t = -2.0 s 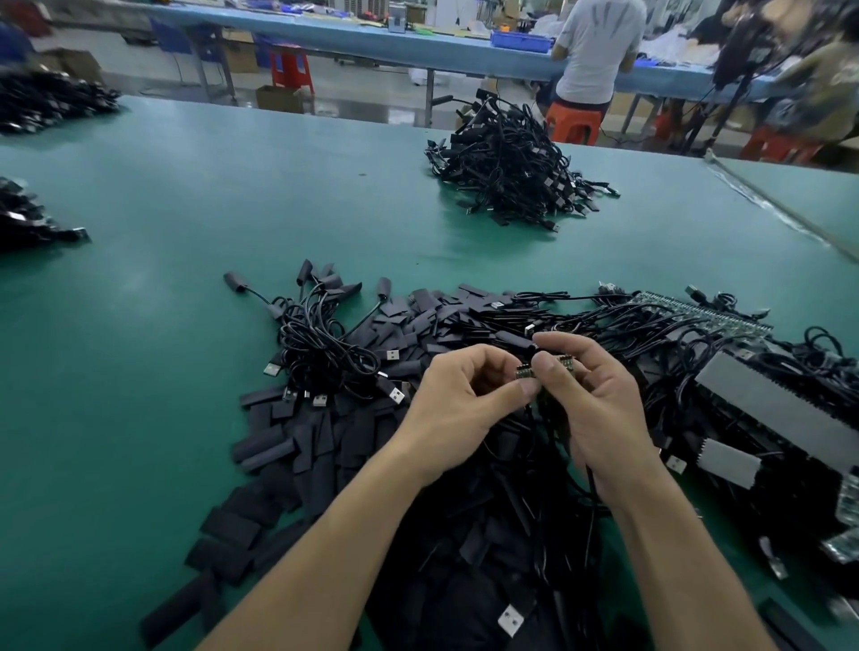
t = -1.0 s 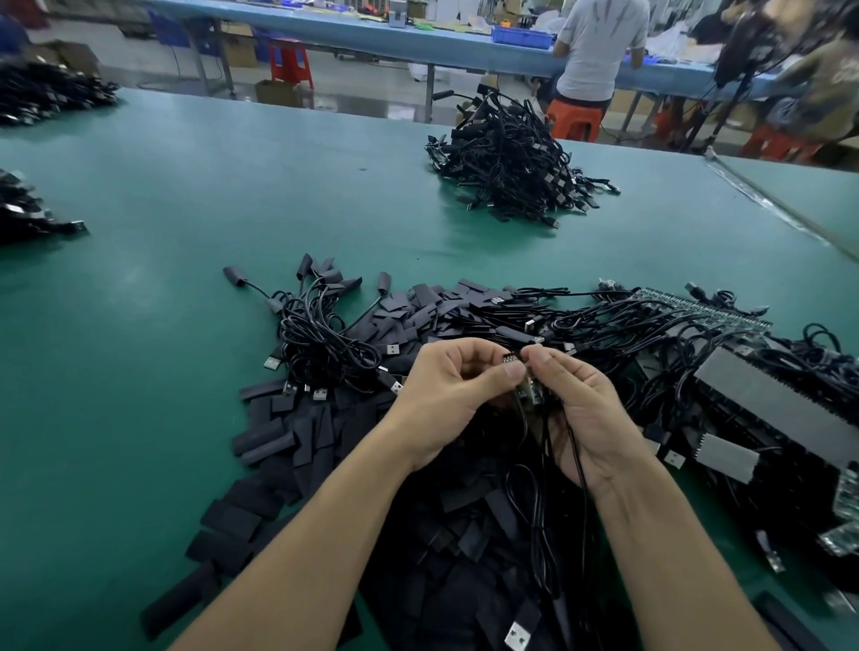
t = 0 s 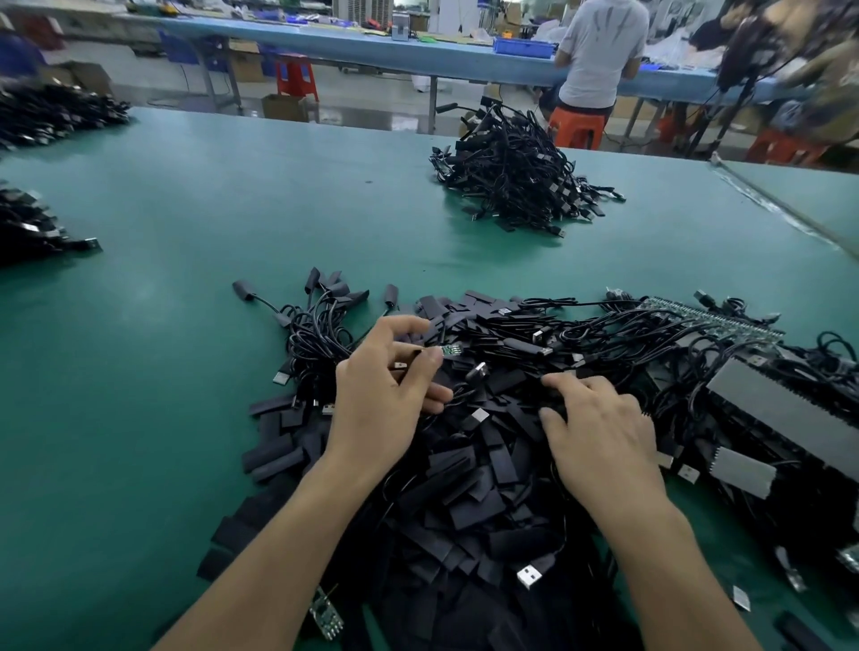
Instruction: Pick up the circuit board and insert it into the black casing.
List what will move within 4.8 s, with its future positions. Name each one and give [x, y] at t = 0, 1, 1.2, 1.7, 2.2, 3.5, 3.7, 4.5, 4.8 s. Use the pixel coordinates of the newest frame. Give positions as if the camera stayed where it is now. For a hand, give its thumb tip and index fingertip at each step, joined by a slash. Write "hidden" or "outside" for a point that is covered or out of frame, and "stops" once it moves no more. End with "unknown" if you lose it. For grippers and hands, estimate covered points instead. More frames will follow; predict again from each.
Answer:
green circuit board with black USB cable: [448, 352] [457, 372] [457, 372] [459, 371] [461, 371] [467, 372] [464, 387] [461, 382] [462, 377]
flat black casing: hidden hidden hidden hidden hidden [529, 381] [483, 390] stops
left hand: [432, 346]/[432, 326] [437, 372]/[454, 370] [437, 371]/[454, 371] [441, 372]/[457, 369] [440, 371]/[456, 369] [463, 377]/[469, 373] [480, 393]/[474, 377] [462, 388]/[461, 380] [470, 392]/[467, 383]
right hand: [545, 399]/[545, 365] [547, 403]/[551, 382] [565, 392]/[560, 392] [543, 394]/[544, 367] [573, 395]/[554, 373] [523, 382]/[510, 369] [492, 396]/[479, 377] [474, 408]/[477, 368] [484, 399]/[483, 365]

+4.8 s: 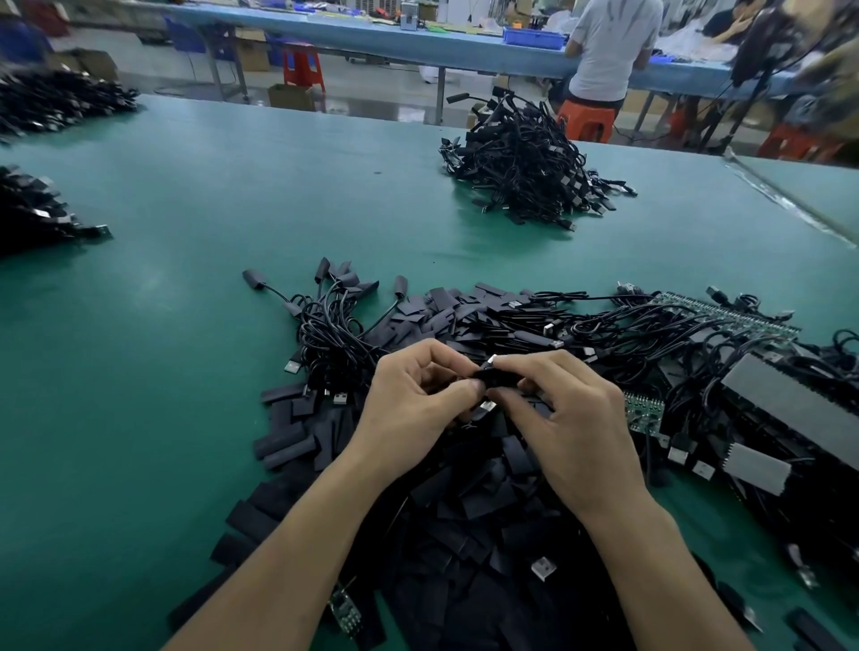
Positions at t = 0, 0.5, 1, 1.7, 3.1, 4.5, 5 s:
green circuit board with black USB cable: [475, 369] [477, 362] [481, 364] [458, 342] [470, 359] [489, 363] [493, 369]
flat black casing: hidden hidden hidden hidden [509, 369] [525, 376] [530, 376]
left hand: [482, 384]/[480, 374] [469, 365]/[466, 367] [475, 370]/[469, 367] [449, 348]/[457, 342] [494, 375]/[490, 359] [480, 379]/[481, 359] [469, 375]/[485, 358]
right hand: [496, 391]/[495, 357] [487, 398]/[491, 364] [481, 400]/[486, 373] [536, 380]/[532, 352] [525, 366]/[532, 359] [508, 385]/[513, 360] [517, 386]/[520, 358]

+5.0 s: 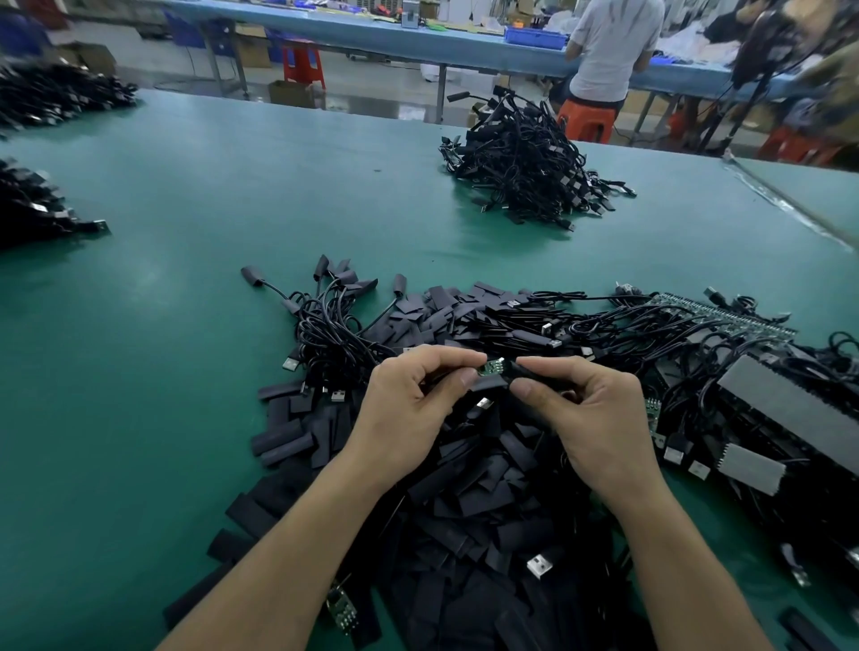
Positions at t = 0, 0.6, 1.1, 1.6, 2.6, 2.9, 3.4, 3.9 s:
green circuit board with black USB cable: [491, 368] [489, 380] [491, 390] [491, 388] [480, 384] [482, 392] stops
flat black casing: [528, 375] [525, 384] [530, 393] [524, 393] [516, 389] [512, 395] stops
left hand: [467, 374]/[483, 357] [465, 375]/[486, 368] [475, 385]/[476, 372] [478, 386]/[480, 370] [467, 381]/[465, 364] [471, 390]/[472, 376] [467, 395]/[477, 376] [472, 397]/[477, 382]
right hand: [515, 385]/[518, 357] [502, 399]/[510, 371] [509, 411]/[510, 376] [503, 402]/[500, 376] [497, 409]/[509, 383] [493, 410]/[497, 382] stops

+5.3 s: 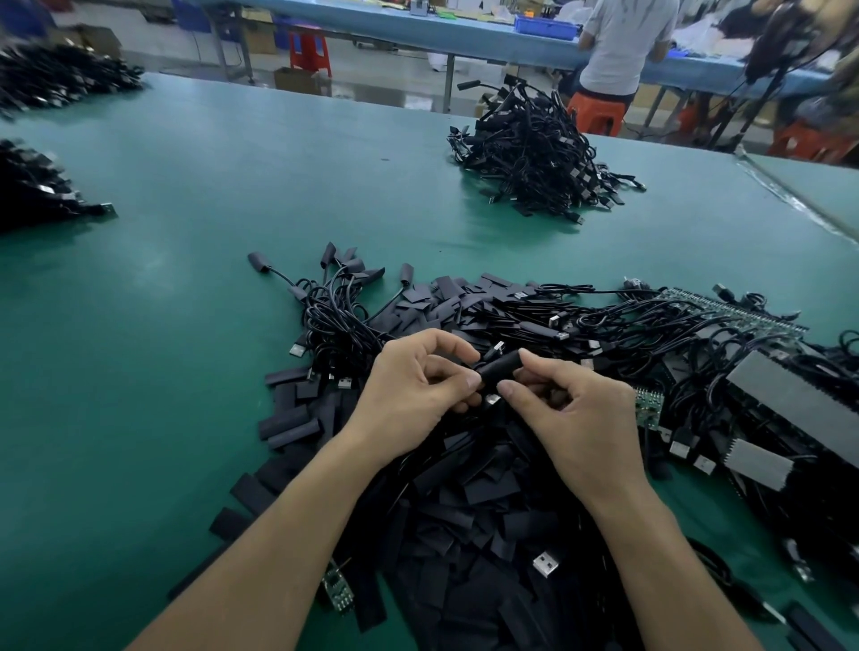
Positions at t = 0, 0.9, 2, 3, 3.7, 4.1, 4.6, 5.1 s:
flat black casing: [498, 368] [395, 249] hidden hidden hidden hidden hidden hidden
green circuit board with black USB cable: hidden hidden [558, 352] [524, 357] [345, 252] [258, 201] [475, 344] [465, 345]
green circuit board strip with cables: [648, 407] hidden [584, 352] [574, 356] [677, 354] [672, 368] [664, 385] [664, 385]
left hand: [474, 379]/[474, 364] [382, 259]/[372, 270] [561, 375]/[544, 348] [535, 366]/[532, 371] [360, 246]/[362, 251] [264, 205]/[273, 215] [475, 346]/[470, 344] [454, 351]/[478, 331]
right hand: [501, 386]/[517, 345] [612, 403]/[606, 376] [565, 347]/[570, 332] [555, 354]/[558, 353] [671, 335]/[676, 341] [632, 374]/[655, 330] [513, 390]/[515, 354] [534, 370]/[525, 336]

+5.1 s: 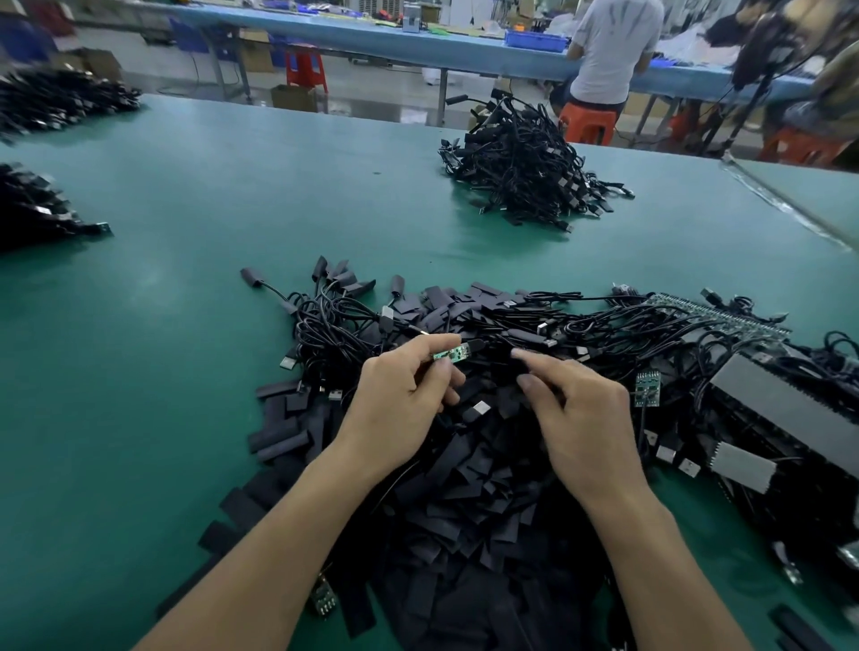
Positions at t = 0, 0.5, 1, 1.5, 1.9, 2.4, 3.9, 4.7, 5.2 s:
green circuit board with black USB cable: [452, 354] [441, 342] [468, 367] [471, 371] [471, 364] [472, 370] [470, 378] hidden hidden
flat black casing: hidden [546, 349] [488, 379] [498, 385] [515, 373] [510, 379] [497, 382] [489, 390] [488, 393]
left hand: [442, 360]/[465, 340] [433, 351]/[440, 334] [465, 376]/[476, 370] [471, 383]/[483, 387] [459, 368]/[458, 365] [447, 352]/[464, 360] [468, 384]/[470, 366] [458, 393]/[458, 373] [454, 397]/[459, 375]
right hand: [521, 377]/[512, 343] [538, 362]/[544, 308] [504, 380]/[492, 364] [481, 398]/[478, 363] [505, 381]/[506, 355] [498, 386]/[503, 361] [487, 394]/[486, 367] [478, 402]/[482, 377] [478, 409]/[483, 380]

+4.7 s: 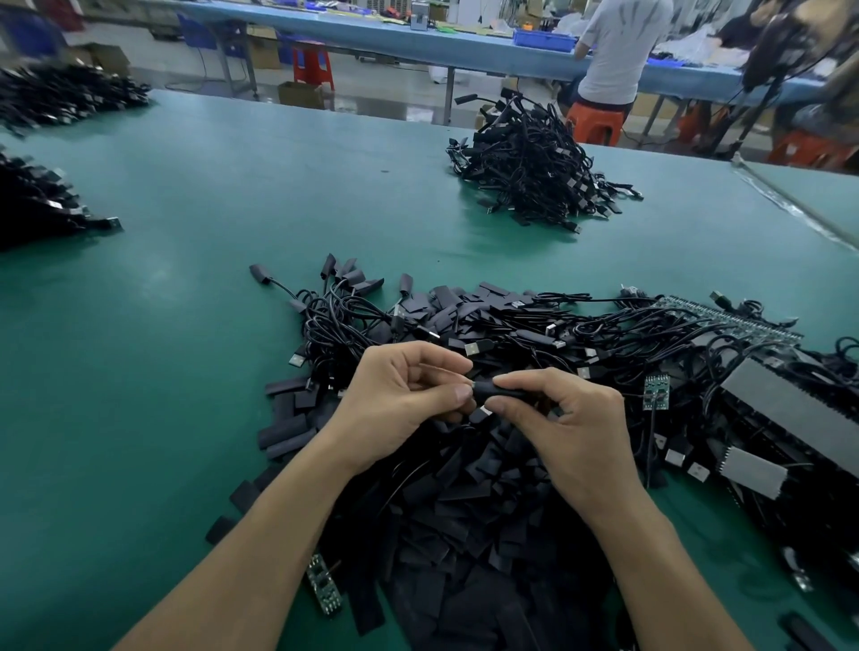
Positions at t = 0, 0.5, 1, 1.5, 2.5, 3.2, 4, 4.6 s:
flat black casing: [499, 391] [498, 394] [491, 375] [494, 374] [362, 273] stops
green circuit board with black USB cable: [323, 584] [323, 584] [323, 584] [323, 584] [321, 549] [353, 408] [384, 272] hidden
left hand: [467, 393]/[468, 373] [463, 397]/[469, 375] [459, 385]/[464, 360] [471, 383]/[477, 364] [367, 279]/[342, 271] [434, 365]/[436, 346] [384, 282]/[410, 296] [455, 341]/[447, 351]
right hand: [488, 403]/[492, 378] [487, 410]/[492, 381] [496, 386]/[508, 355] [511, 371]/[523, 371] [476, 407]/[480, 404] [540, 392]/[547, 400] [478, 399]/[471, 386] [501, 399]/[515, 370]

